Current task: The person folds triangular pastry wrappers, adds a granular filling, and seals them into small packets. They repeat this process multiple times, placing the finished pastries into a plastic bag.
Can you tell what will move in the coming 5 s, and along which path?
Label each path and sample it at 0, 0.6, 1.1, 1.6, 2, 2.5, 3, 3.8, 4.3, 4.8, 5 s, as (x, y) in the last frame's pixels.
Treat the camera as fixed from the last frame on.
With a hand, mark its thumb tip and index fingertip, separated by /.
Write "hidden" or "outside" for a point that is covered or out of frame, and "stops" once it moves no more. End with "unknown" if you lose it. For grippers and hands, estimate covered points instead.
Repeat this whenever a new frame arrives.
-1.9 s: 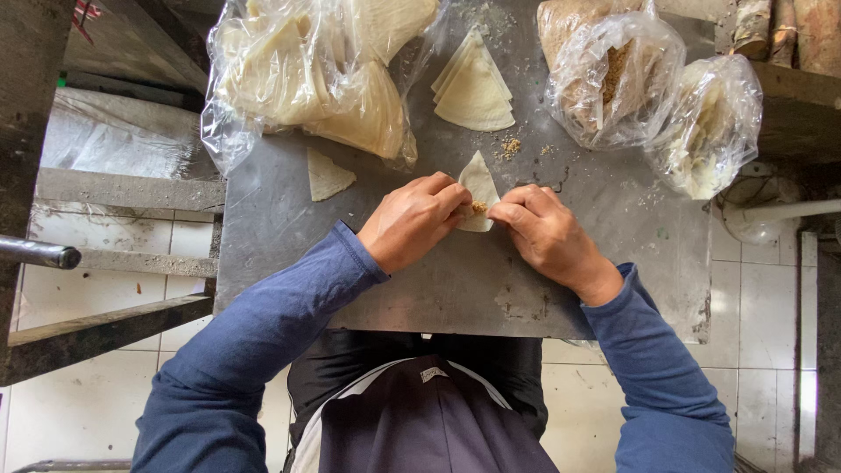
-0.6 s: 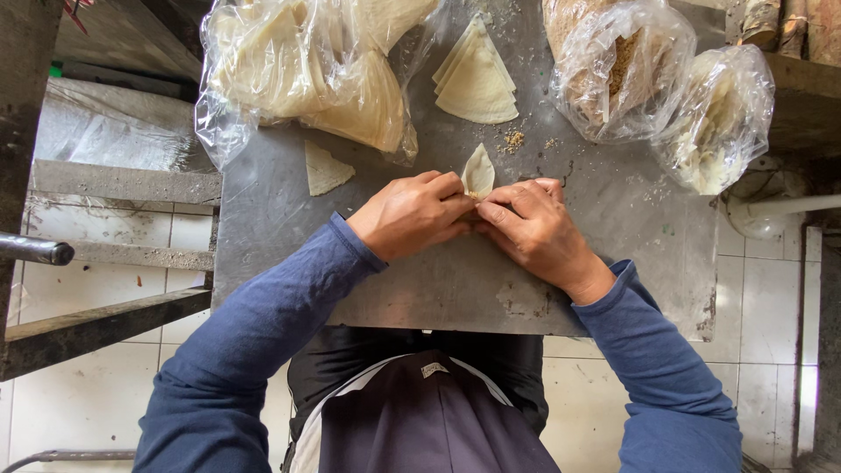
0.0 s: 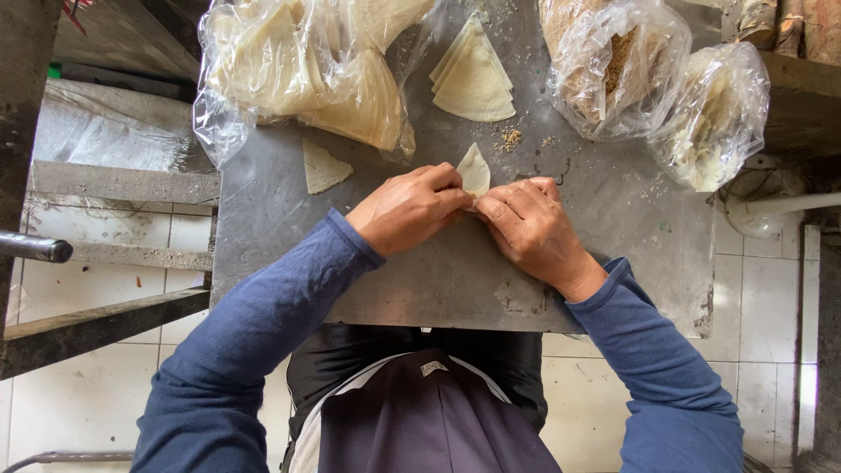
triangular pastry wrapper: (473, 180) (469, 191) (470, 181) (470, 178) (470, 175) (469, 171) (470, 176) (474, 160) (544, 155) (593, 304) (603, 333)
left hand: (454, 217)/(469, 200) (453, 208)/(457, 180) (450, 212)/(450, 201) (456, 201)/(449, 189) (457, 195)/(451, 185) (456, 191)/(453, 180) (442, 197)/(446, 187) (439, 172)/(458, 152) (451, 169)/(460, 146) (463, 197)/(462, 179) (463, 197)/(463, 180)
right hand: (483, 216)/(479, 204) (485, 209)/(480, 199) (472, 218)/(472, 196) (471, 207)/(472, 196) (469, 199)/(471, 186) (470, 192)/(471, 178) (474, 188)/(477, 181) (474, 180)/(476, 138) (552, 163)/(559, 156) (643, 328)/(634, 330) (606, 324)/(596, 326)

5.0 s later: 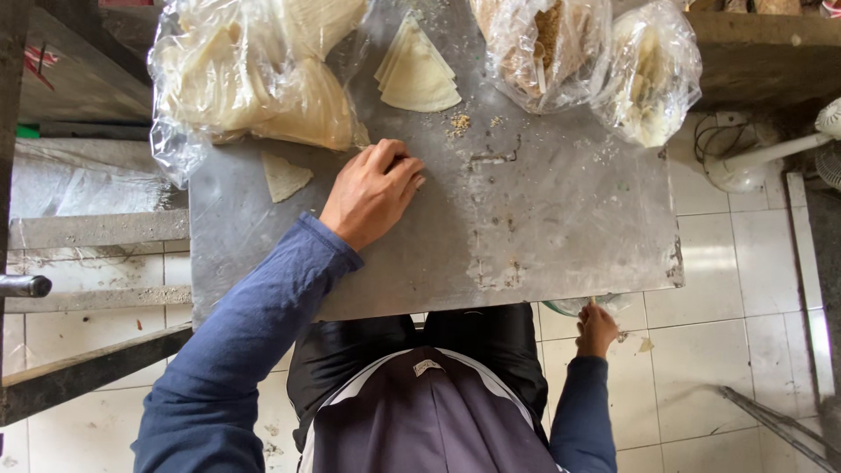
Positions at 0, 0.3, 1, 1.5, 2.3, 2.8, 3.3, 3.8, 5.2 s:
triangular pastry wrapper: (419, 70) (419, 70) (419, 70) (413, 65) outside (417, 165) (428, 179) (425, 179) (419, 174)
small white plastic spoon: (540, 76) (540, 76) (540, 76) (540, 76) (540, 76) (540, 76) (547, 72) (558, 66) (433, 171)
left hand: (420, 183)/(416, 167) (416, 176)/(415, 160) (377, 141)/(375, 126) (377, 138)/(377, 120) (384, 144)/(387, 128) (407, 178)/(389, 146) (406, 181)/(393, 150) (403, 180)/(392, 152) (388, 182)/(381, 158)
right hand: (594, 293)/(585, 296) (653, 283)/(649, 279) (441, 144)/(433, 119) (427, 98)/(429, 94) outside (426, 209)/(417, 188) (544, 84)/(559, 74) (564, 79)/(565, 72) (462, 176)/(456, 169)

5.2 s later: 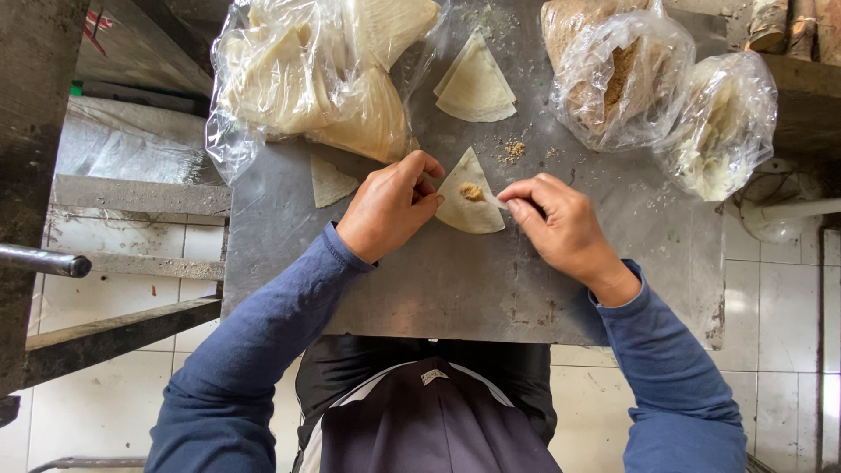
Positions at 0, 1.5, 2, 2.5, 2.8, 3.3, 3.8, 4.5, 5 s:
small white plastic spoon: (486, 197) (623, 115) (598, 116) stops
left hand: (435, 200)/(432, 175) (438, 192)/(440, 175) (444, 207)/(446, 188) (444, 213)/(447, 190) (443, 212)/(451, 193) (449, 229)/(456, 208) (447, 228)/(458, 207) (457, 208)/(454, 195) (450, 210)/(449, 201)
right hand: (513, 205)/(507, 197) (643, 116)/(643, 103) (501, 225)/(495, 212) (477, 220)/(471, 208) (473, 220)/(469, 203) (471, 236)/(465, 210) (473, 220)/(468, 207) (479, 222)/(475, 212) (469, 219)/(469, 208)

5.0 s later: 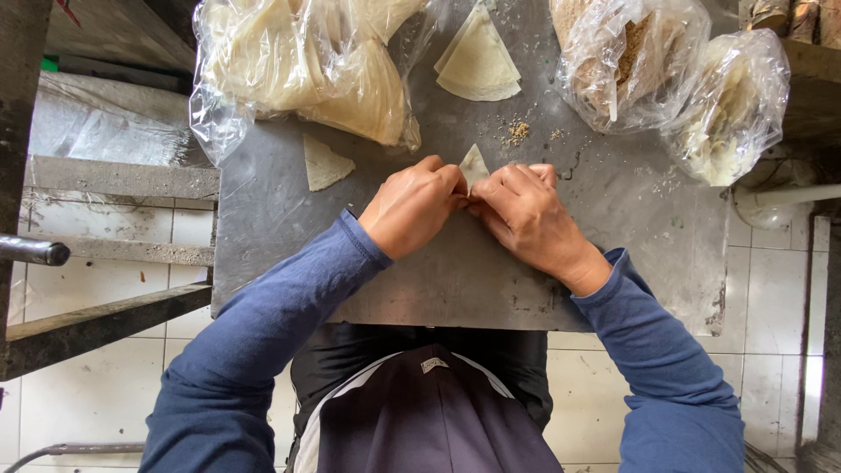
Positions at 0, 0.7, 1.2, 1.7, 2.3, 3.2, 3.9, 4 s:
triangular pastry wrapper: (473, 173) (474, 170) (473, 166) (469, 149) (468, 134) (597, 343) hidden hidden
left hand: (457, 199)/(456, 190) (463, 191)/(455, 180) (458, 180)/(454, 169) (450, 151)/(455, 140) (448, 151)/(456, 138) (453, 159)/(463, 147) (442, 154)/(451, 132) (437, 152)/(446, 127)
right hand: (476, 210)/(478, 198) (477, 192)/(478, 184) (475, 186)/(474, 172) (458, 177)/(483, 119) (481, 146)/(480, 129) (608, 334)/(602, 336) (783, 348)/(780, 345) (827, 335)/(833, 332)

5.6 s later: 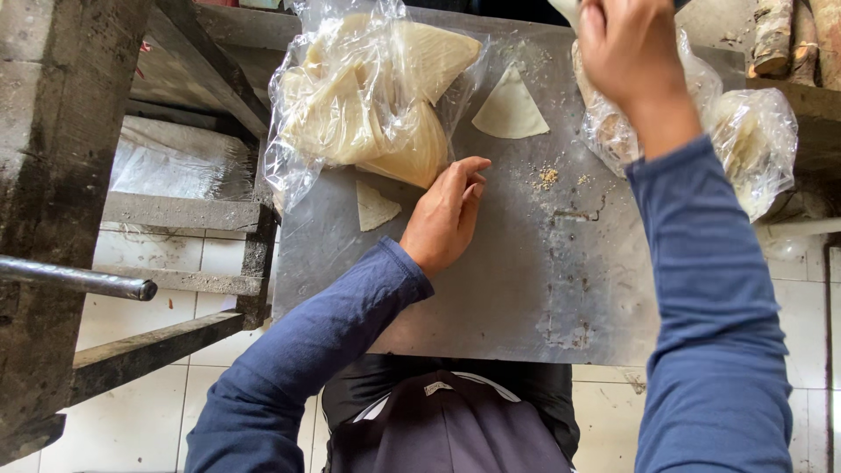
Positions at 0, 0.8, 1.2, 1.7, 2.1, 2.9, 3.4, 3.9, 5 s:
triangular pastry wrapper: (566, 11) (523, 217) (526, 217) (523, 217) (524, 219) (523, 217) (524, 214) (524, 216) (517, 219)
small white plastic spoon: (640, 146) (640, 146) (645, 137) (661, 125) hidden hidden hidden (689, 106) (669, 140)
plastic bag of brown granular filling: (650, 108) (650, 108) (650, 108) (650, 108) (641, 103) (626, 96) (640, 94) (649, 100) (649, 100)
left hand: (476, 187)/(482, 161) (494, 227)/(487, 192) (491, 220)/(488, 199) (489, 219)/(486, 198) (490, 221)/(486, 202) (489, 220)/(487, 201) (491, 218)/(487, 200) (490, 221)/(486, 203) (485, 222)/(479, 205)
right hand: (602, 15)/(595, 18) (601, 177)/(608, 166) (641, 147)/(653, 137) (670, 134)/(671, 124) (674, 106)/(686, 92) (678, 96)/(687, 93) (722, 86)/(719, 84) (699, 117)/(711, 113) (686, 151)/(690, 145)

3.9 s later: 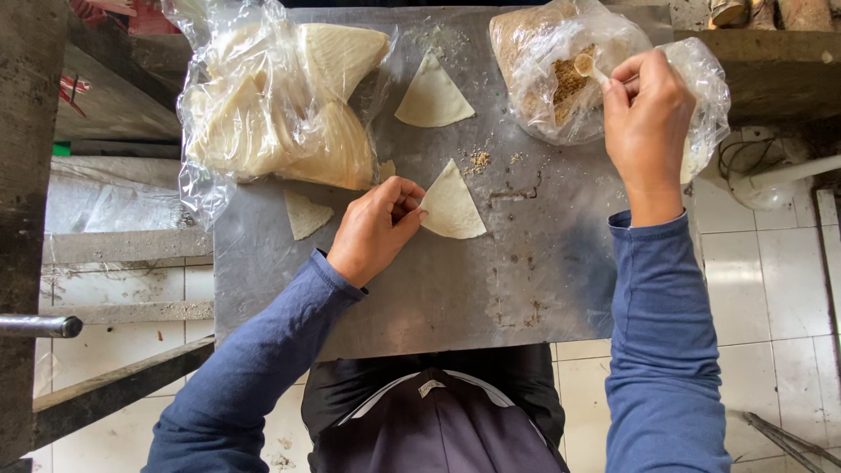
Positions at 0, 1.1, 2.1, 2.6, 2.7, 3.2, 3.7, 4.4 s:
triangular pastry wrapper: (451, 205) (445, 208) (437, 208) (436, 209) (437, 209) (440, 209) (438, 209) (432, 201)
small white plastic spoon: (597, 74) (578, 110) (443, 217) (441, 219) (443, 218) (584, 103) (560, 131) (560, 131)
right hand: (612, 83)/(620, 77) (601, 119)/(604, 112) (483, 223)/(468, 218) (476, 228)/(462, 217) (481, 228)/(467, 217) (604, 106)/(606, 97) (475, 234)/(466, 220) (444, 231)/(439, 222)

